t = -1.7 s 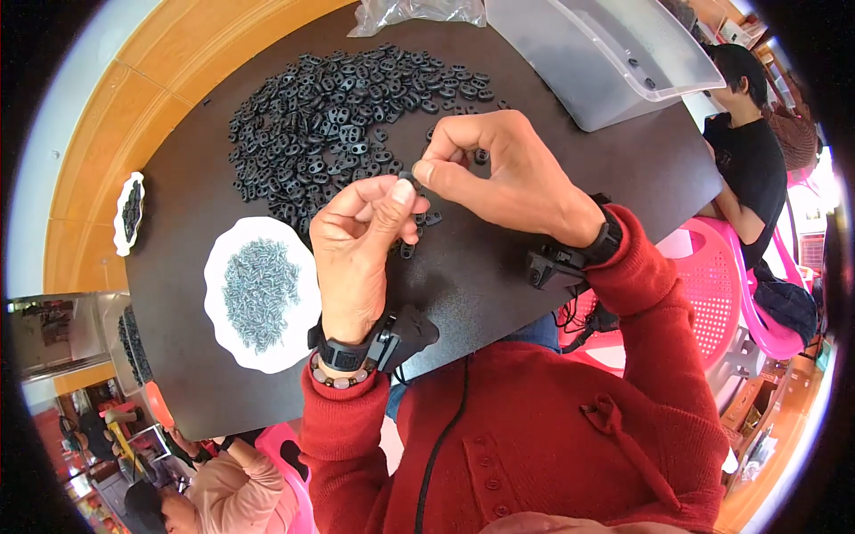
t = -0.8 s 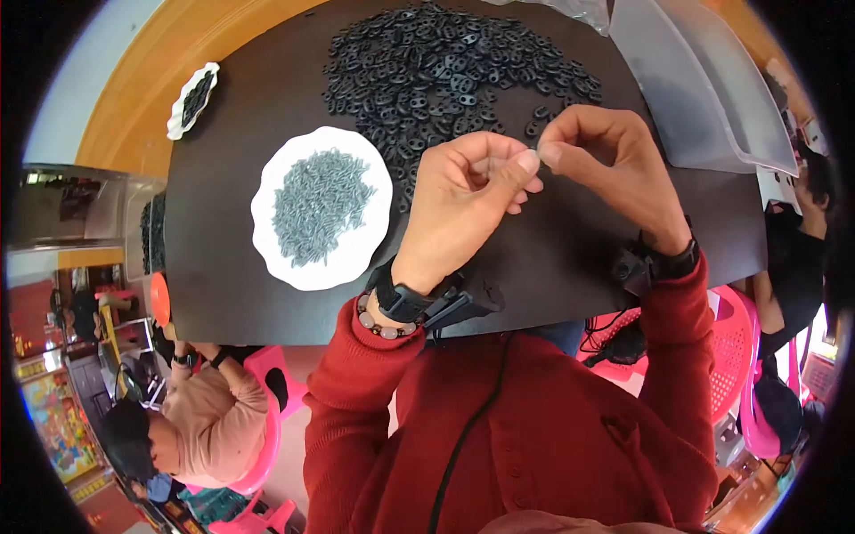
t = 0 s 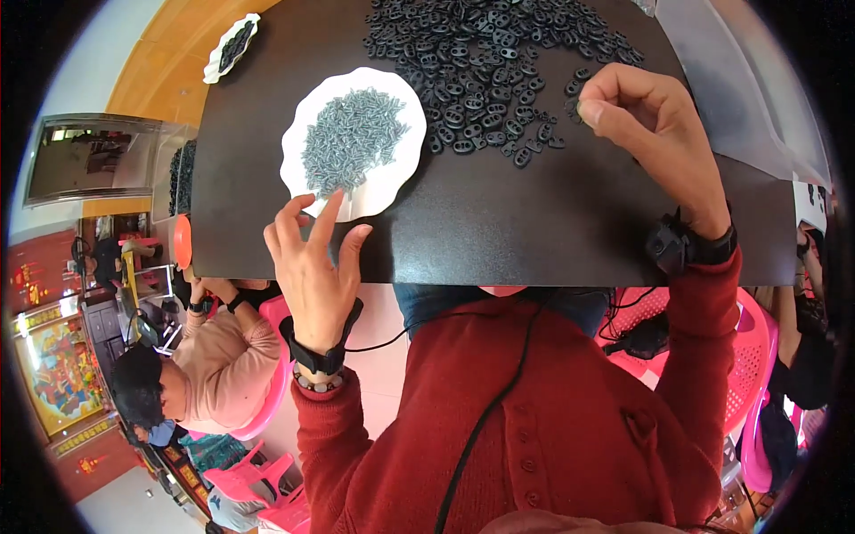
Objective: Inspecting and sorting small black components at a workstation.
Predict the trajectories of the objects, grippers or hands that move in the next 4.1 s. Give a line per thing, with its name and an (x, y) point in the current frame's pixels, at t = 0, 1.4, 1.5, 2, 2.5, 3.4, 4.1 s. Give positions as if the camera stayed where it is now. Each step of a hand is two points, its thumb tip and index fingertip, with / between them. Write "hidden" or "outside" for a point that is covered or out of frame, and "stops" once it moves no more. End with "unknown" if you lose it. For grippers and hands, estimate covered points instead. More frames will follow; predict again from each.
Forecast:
small black cord-lock plunger: (576, 109) (573, 111) (574, 111) (582, 118) (587, 118) (587, 107) (615, 101)
left hand: (352, 244)/(334, 216) (339, 235)/(336, 227) (339, 237)/(335, 223) (411, 218)/(381, 184) (418, 205)/(386, 180) (399, 194)/(394, 188) (579, 111)/(578, 99)
right hand: (585, 126)/(592, 132) (580, 124)/(584, 131) (581, 125)/(583, 132) (589, 132)/(596, 140) (598, 133)/(603, 141) (594, 126)/(602, 135) (623, 111)/(606, 102)

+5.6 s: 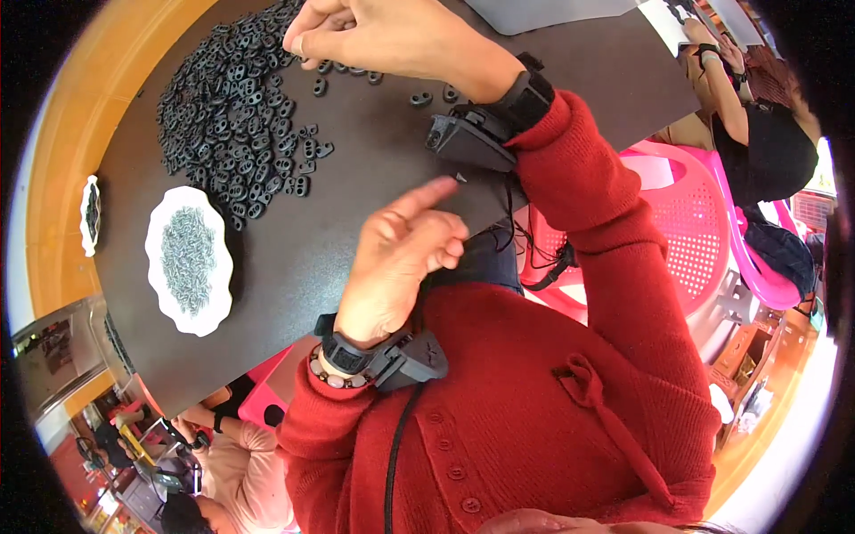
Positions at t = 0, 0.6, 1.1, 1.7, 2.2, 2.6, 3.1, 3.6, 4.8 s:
small black cord-lock plunger: (291, 53) (241, 42) (217, 65) (219, 82) (222, 81) (223, 84) (226, 87) (225, 84) (245, 11)
small metal coil spring: hidden hidden (218, 77) (222, 91) (224, 91) (225, 92) (225, 92) (216, 94) (230, 22)
left hand: (445, 240)/(451, 208) (209, 149)/(220, 126) (192, 111)/(206, 93) (202, 119)/(216, 104) (205, 118)/(220, 105) (206, 119)/(219, 105) (218, 117)/(225, 108) (194, 121)/(222, 104) (280, 159)/(272, 139)
right hand: (242, 65)/(243, 70) (246, 57)/(244, 54) (217, 76)/(230, 72) (221, 90)/(235, 91) (224, 89)/(237, 88) (224, 92)/(238, 91) (227, 96)/(241, 93) (227, 91)/(240, 92) (245, 23)/(251, 27)

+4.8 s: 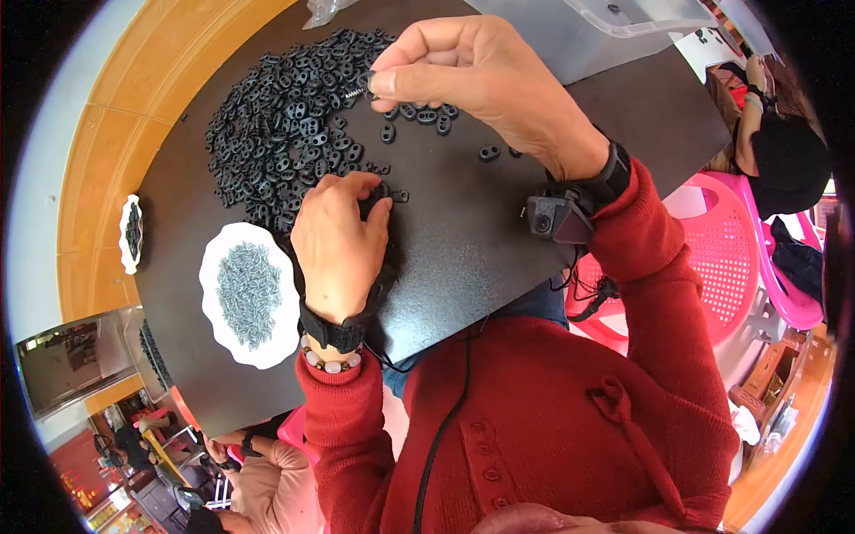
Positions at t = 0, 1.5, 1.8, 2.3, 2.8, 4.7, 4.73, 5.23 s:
small black cord-lock plunger: (370, 84) (343, 141) (347, 140) (343, 149) (335, 152) (312, 176) stops
black oval two-hole cord-lock housing: (373, 195) (326, 162) (329, 162) (335, 165) (325, 163) (302, 178) stops
small metal coil spring: (353, 93) (334, 153) (337, 152) hidden hidden hidden hidden hidden
left hand: (376, 222)/(366, 200) (340, 197)/(317, 160) (339, 196)/(318, 159) (344, 200)/(323, 162) (337, 195)/(317, 156) (300, 209)/(295, 173) stops
right hand: (377, 103)/(373, 102) (348, 155)/(356, 156) (352, 154)/(360, 155) (350, 163)/(358, 161) (341, 169)/(353, 165) (321, 205)/(292, 172) stops

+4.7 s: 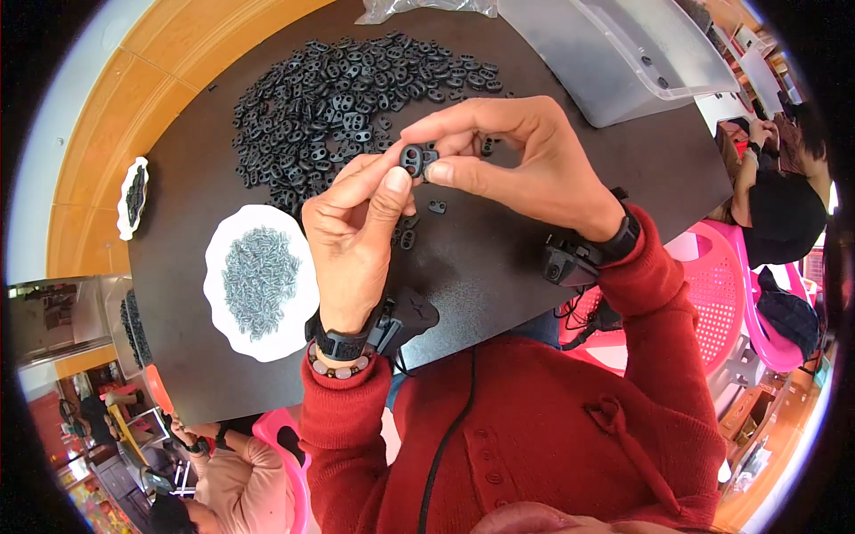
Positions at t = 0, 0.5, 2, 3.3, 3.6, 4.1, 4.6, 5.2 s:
small black cord-lock plunger: (429, 160) (427, 159) (414, 178) (412, 185) (413, 184) (415, 187) (421, 185) (422, 177)
black oval two-hole cord-lock housing: (413, 160) (409, 159) (401, 172) (402, 180) (403, 181) (406, 186) (411, 185) (412, 175)
left hand: (401, 189)/(399, 153) (398, 189)/(400, 154) (378, 197)/(396, 169) (383, 198)/(397, 179) (378, 200)/(398, 180) (381, 205)/(402, 191) (392, 204)/(406, 188) (385, 202)/(401, 179)
right hand: (433, 189)/(407, 152) (434, 186)/(409, 155) (421, 201)/(392, 170) (417, 206)/(389, 178) (420, 204)/(388, 177) (419, 205)/(396, 179) (424, 202)/(402, 179) (426, 200)/(392, 164)

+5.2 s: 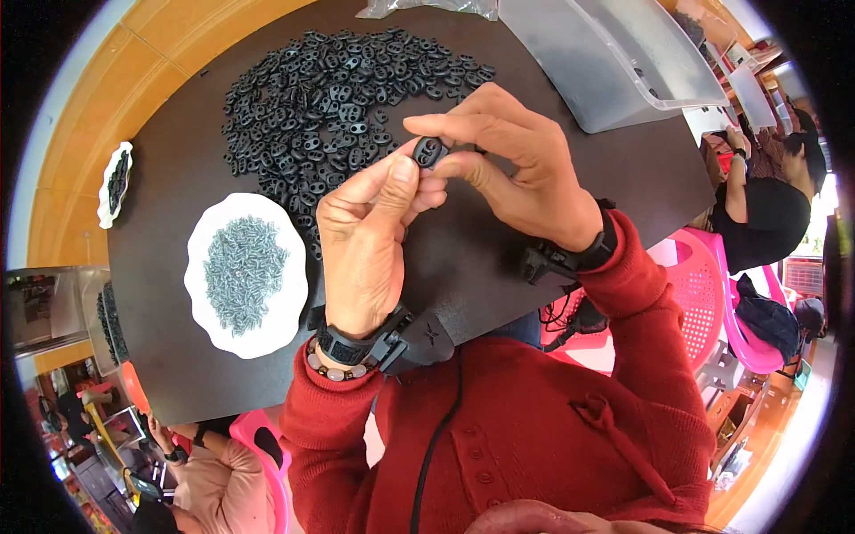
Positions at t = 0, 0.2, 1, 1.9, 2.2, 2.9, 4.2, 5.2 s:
left hand: (398, 178)/(412, 158) (394, 172)/(407, 149) (405, 171)/(417, 150) (400, 164)/(417, 149) (406, 165)/(419, 150) (397, 164)/(407, 151) (425, 154)/(436, 139) (439, 168)/(455, 173)
right hand: (439, 180)/(412, 137) (442, 179)/(410, 123) (446, 178)/(429, 133) (458, 176)/(445, 129) (458, 167)/(460, 141) (448, 174)/(432, 148) (629, 37)/(631, 26) (551, 239)/(557, 230)

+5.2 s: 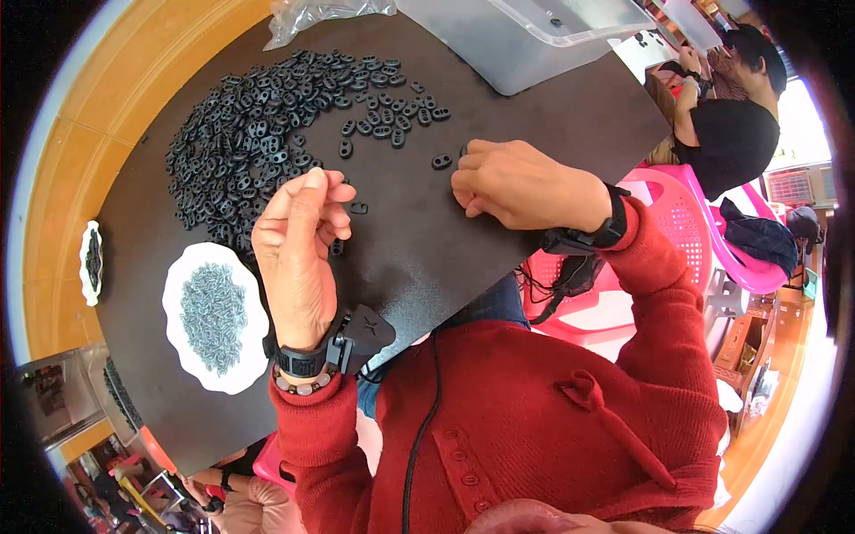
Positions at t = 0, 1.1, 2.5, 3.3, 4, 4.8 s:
small black cord-lock plunger: hidden hidden (328, 136) hidden hidden (310, 194)
right hand: (470, 222)/(472, 212) (429, 85)/(419, 84) (332, 144)/(340, 142) (299, 256)/(312, 240) (306, 280)/(289, 251) (323, 216)/(307, 197)

